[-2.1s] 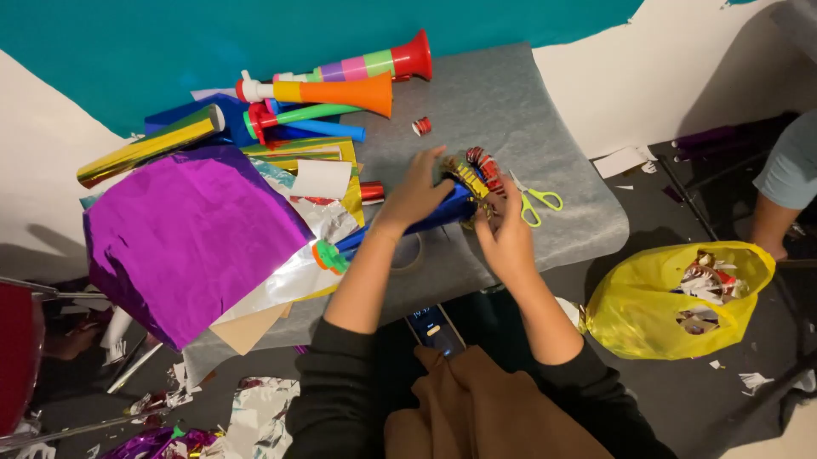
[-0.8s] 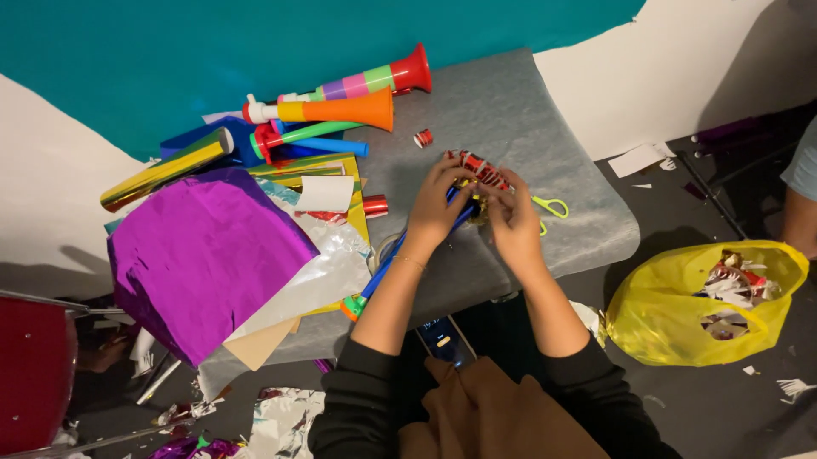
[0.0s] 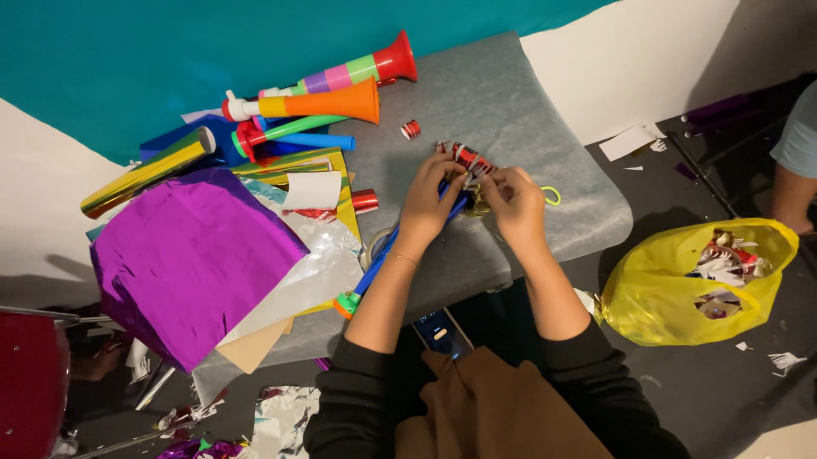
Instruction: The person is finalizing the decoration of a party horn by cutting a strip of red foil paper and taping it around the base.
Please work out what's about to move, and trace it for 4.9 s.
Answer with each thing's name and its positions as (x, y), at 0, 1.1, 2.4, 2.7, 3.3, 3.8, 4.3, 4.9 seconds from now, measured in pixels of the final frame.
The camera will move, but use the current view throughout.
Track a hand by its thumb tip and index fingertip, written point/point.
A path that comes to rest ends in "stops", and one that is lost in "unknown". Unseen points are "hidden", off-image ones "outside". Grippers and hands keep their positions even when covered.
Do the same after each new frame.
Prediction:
left hand: (464, 176)/(464, 170) (462, 175)/(462, 170) (470, 187)/(463, 153) (469, 198)/(469, 161) (470, 190)/(472, 175) (471, 194)/(471, 174) (483, 200)/(472, 174) (480, 203)/(470, 178)
right hand: (481, 181)/(487, 183) (478, 189)/(482, 191) (480, 187)/(483, 188) (485, 187)/(487, 187) (485, 188)/(487, 191) (495, 190)/(496, 189) (491, 183)/(494, 190) (490, 186)/(493, 191)

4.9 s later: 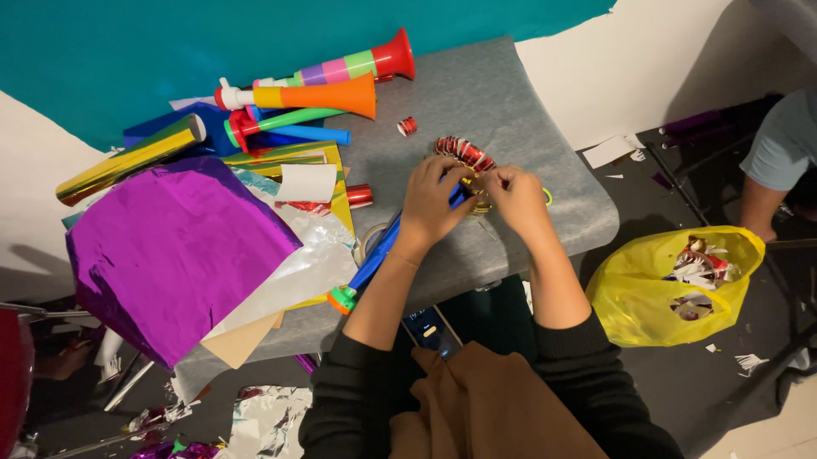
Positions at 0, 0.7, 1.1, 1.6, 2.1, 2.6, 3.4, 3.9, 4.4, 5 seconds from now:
left hand: (480, 201)/(471, 176) (477, 190)/(465, 175) (476, 191)/(473, 177) (474, 189)/(468, 182) (475, 187)/(469, 181) (472, 184)/(468, 177) (481, 191)/(470, 166) (478, 191)/(470, 168) (466, 191)/(473, 171) (467, 192)/(475, 178)

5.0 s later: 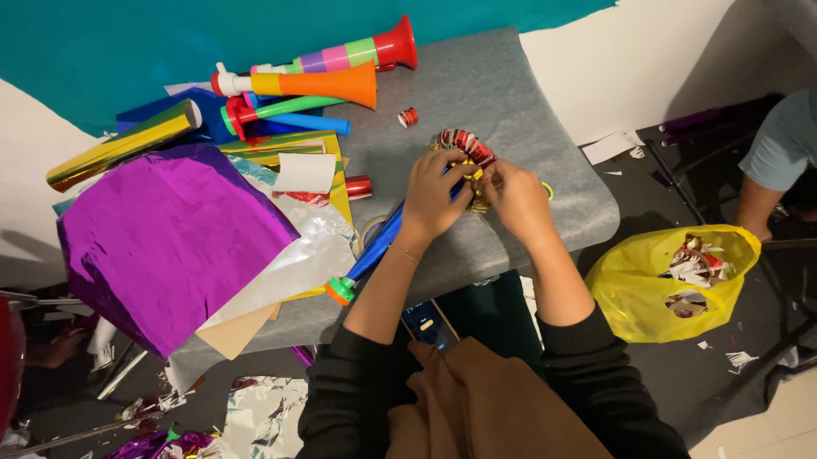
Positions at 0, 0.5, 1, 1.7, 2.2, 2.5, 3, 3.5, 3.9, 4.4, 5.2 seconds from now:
blue foil-wrapped party horn: (402, 214) (401, 215) (401, 214) (402, 214) (404, 212) (400, 212) (400, 213) (400, 214) (401, 215) (401, 213) (432, 124)
left hand: (469, 185)/(476, 171) (468, 181)/(474, 168) (470, 182)/(476, 170) (472, 184)/(477, 174) (471, 182)/(481, 157) (457, 171)/(468, 148) (458, 168)/(461, 149) (461, 169)/(461, 150) (463, 174)/(467, 171) (462, 168)/(470, 164) (456, 265)/(460, 243)
right hand: (488, 190)/(486, 183) (487, 184)/(486, 178) (484, 184)/(485, 182) (485, 183)/(489, 182) (482, 191)/(480, 183) (508, 193)/(501, 180) (476, 191)/(486, 177) (475, 193)/(475, 180) (490, 191)/(491, 176) (501, 186)/(495, 180) (424, 168)/(441, 109)

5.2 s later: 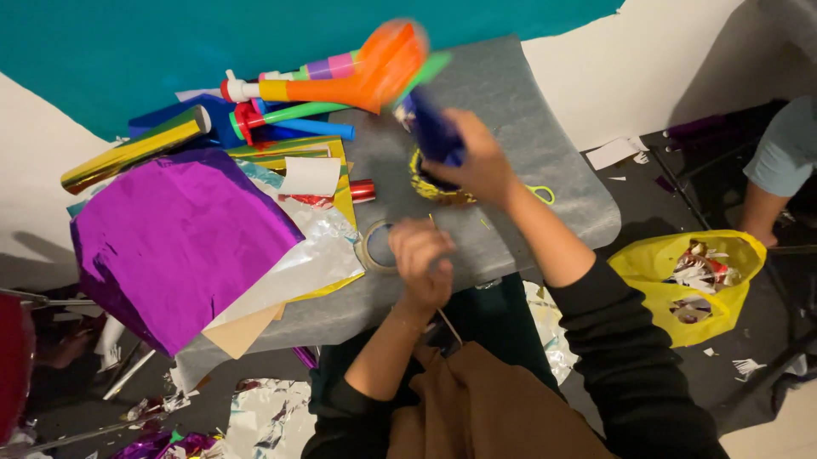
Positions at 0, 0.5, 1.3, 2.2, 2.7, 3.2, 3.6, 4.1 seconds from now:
blue foil-wrapped party horn: (431, 128) (451, 125) (458, 124) (471, 80) stops
red foil piece with white backing: (311, 176) (311, 176) (311, 176) (346, 173) (379, 163) (364, 161) (395, 158) (482, 52)
left hand: (452, 265)/(456, 244) (431, 196)/(416, 162) (442, 219)/(426, 182) (348, 174)/(353, 173) (382, 179)/(374, 186) (358, 171)/(357, 167) (385, 164)/(386, 165) (452, 60)/(465, 62)
right hand: (423, 171)/(440, 114) (421, 161)/(457, 107) (443, 169)/(475, 124) (369, 209)/(390, 151) (390, 164)/(394, 178) (390, 158)/(395, 160) (435, 163)/(438, 165) (518, 52)/(512, 51)

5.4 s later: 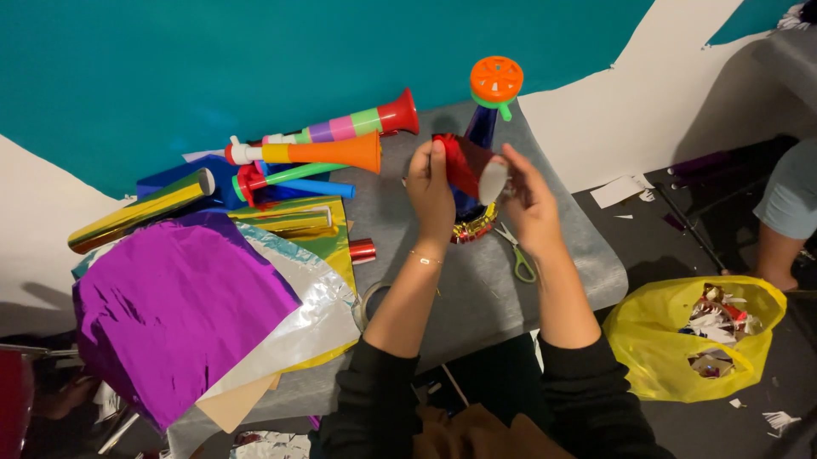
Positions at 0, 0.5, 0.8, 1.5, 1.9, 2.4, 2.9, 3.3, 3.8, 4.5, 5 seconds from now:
blue foil-wrapped party horn: (479, 138) (479, 138) (479, 138) (479, 138) (479, 138) (479, 138) (463, 161) (466, 171) stops
red foil piece with white backing: (468, 166) (488, 187) (483, 200) (471, 198) (466, 207) (474, 132) (470, 137) (470, 149) (473, 177) (408, 278) (406, 289)
left hand: (435, 145)/(453, 152) (484, 192)/(460, 144) (474, 203)/(460, 164) (437, 213)/(436, 185) (431, 196)/(427, 193) (434, 127)/(442, 121) (453, 122)/(459, 104) (455, 128)/(459, 111) (412, 167)/(424, 141) (389, 287)/(382, 284) (382, 292)/(382, 290)
right hand: (501, 205)/(506, 148) (484, 197)/(489, 187) (490, 198)/(498, 175) (508, 204)/(504, 175) (502, 212)/(506, 202) (516, 115)/(509, 113) (487, 128)/(480, 91) (479, 126)/(477, 119) (512, 148)/(508, 150) (436, 267)/(435, 267) (435, 280)/(440, 289)

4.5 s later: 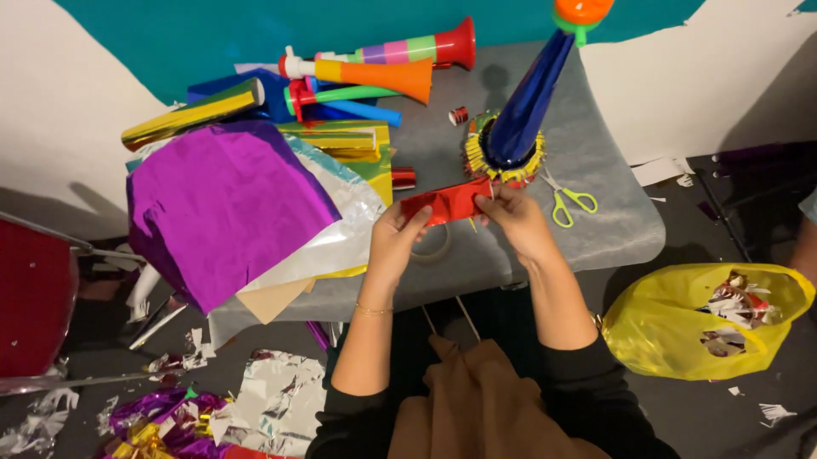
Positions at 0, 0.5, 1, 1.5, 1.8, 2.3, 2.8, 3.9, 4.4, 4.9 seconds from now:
red foil piece with white backing: (447, 204) (445, 213) (451, 238) (449, 240) (436, 225) (421, 238) (421, 231) (376, 226) stops
lime green scissors: (563, 196) (563, 196) (563, 196) (563, 196) (563, 196) (563, 196) (563, 196) (547, 209) (428, 250) (433, 252)
left hand: (428, 209)/(421, 208) (422, 212)/(420, 213) (441, 226)/(439, 226) (411, 218)/(420, 221) (397, 214)/(404, 214) (409, 228)/(406, 230) (382, 245)/(380, 226) (405, 217)/(404, 231) (401, 212)/(405, 227) (406, 215)/(411, 226)
right hand: (477, 197)/(475, 198) (475, 208)/(478, 219) (456, 226)/(455, 211) (467, 223)/(473, 229) (463, 214)/(461, 196) (446, 229)/(444, 221) (458, 213)/(456, 214) (553, 236)/(563, 215) (429, 265)/(425, 235) (431, 269)/(429, 237)

